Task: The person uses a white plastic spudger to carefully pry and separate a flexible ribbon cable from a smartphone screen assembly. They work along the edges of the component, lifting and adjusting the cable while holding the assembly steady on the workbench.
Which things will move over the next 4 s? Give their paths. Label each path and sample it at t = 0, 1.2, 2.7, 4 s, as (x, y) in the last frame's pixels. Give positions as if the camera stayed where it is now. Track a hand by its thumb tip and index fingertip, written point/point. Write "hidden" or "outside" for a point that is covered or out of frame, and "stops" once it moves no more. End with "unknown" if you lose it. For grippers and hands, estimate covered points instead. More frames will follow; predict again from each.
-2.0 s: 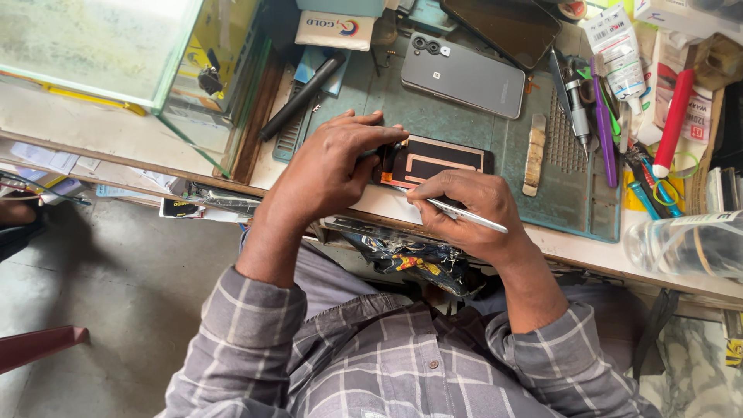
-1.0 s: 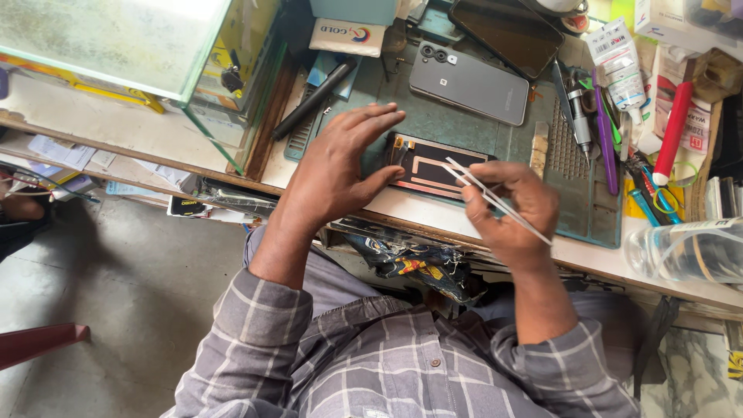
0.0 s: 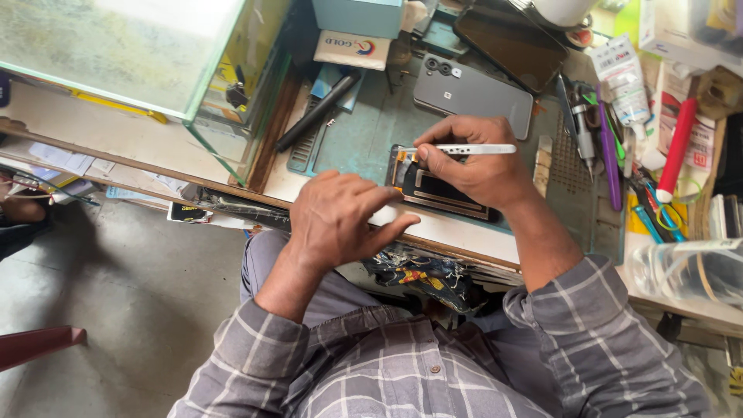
silvery-white tweezers (spudger): (462, 149) (461, 164) stops
left hand: (415, 217)/(394, 197) (408, 201)/(396, 200) stops
right hand: (421, 150)/(420, 145) (419, 165)/(419, 158) (419, 162)/(421, 158) (418, 170)/(416, 165)

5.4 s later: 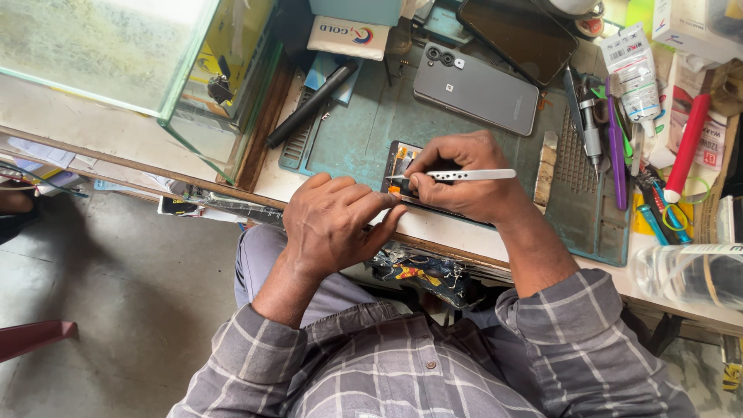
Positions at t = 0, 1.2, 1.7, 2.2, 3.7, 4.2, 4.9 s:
black smartphone screen assembly: (438, 182) (437, 182) (438, 182) (437, 183) (436, 182) (438, 188) (453, 184)
silvery-white tweezers (spudger): (459, 175) (458, 179) (457, 179) (454, 177) (451, 180) (455, 170) (450, 197)
left hand: (402, 209)/(391, 204) (400, 207)/(389, 202) (401, 207)/(390, 202) (399, 208)/(387, 204) (400, 209)/(389, 203) (399, 203)/(386, 203) (388, 191)/(382, 178)
right hand: (411, 180)/(414, 175) (415, 184)/(414, 179) (414, 183)/(413, 177) (412, 180)/(415, 175) (407, 181)/(411, 175) (417, 160)/(418, 153) (411, 209)/(420, 194)

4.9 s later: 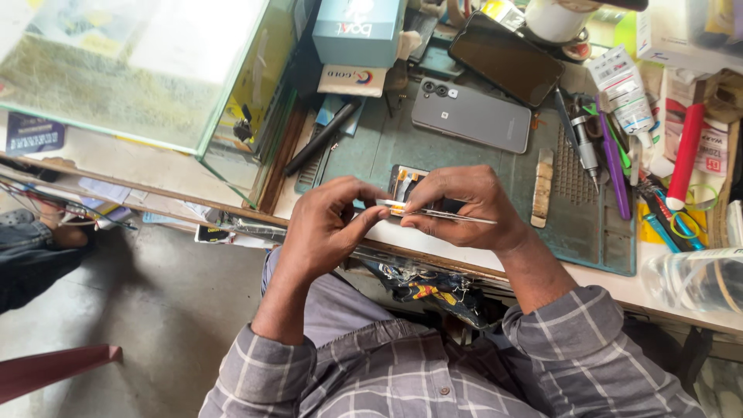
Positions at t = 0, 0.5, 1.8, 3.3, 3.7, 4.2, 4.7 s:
black smartphone screen assembly: (441, 200) (441, 200) (457, 232) (453, 272) (455, 273) stops
silvery-white tweezers (spudger): (441, 214) (472, 196) (587, 242) (563, 262) (568, 266) (570, 264) (555, 263)
left hand: (387, 211)/(381, 199) (378, 201)/(363, 217) (411, 218)/(412, 208) (421, 272)/(432, 278) (422, 274)/(431, 279) (422, 275)/(431, 284) (424, 275)/(431, 285)
right hand: (407, 226)/(414, 212) (441, 209)/(434, 205) (562, 230)/(562, 208) (527, 259)/(530, 253) (529, 265)/(534, 259) (536, 264)/(539, 258) (518, 268)/(522, 259)

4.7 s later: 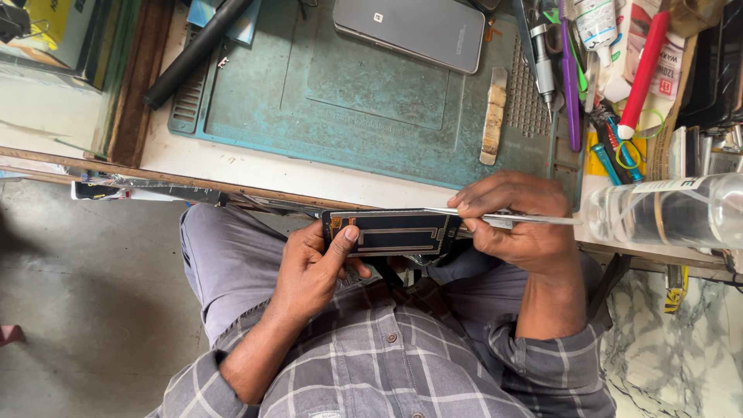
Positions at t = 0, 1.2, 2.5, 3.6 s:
black smartphone screen assembly: (391, 233) (390, 233) (383, 233) (372, 232)
silvery-white tweezers (spudger): (505, 216) (514, 226) (477, 225) (397, 229)
left hand: (353, 229)/(363, 237) (351, 229)/(358, 235) (346, 228)/(360, 225) (347, 222)/(361, 222)
right hand: (462, 222)/(468, 211) (474, 226)/(477, 213) (436, 232)/(440, 214) (369, 228)/(362, 214)

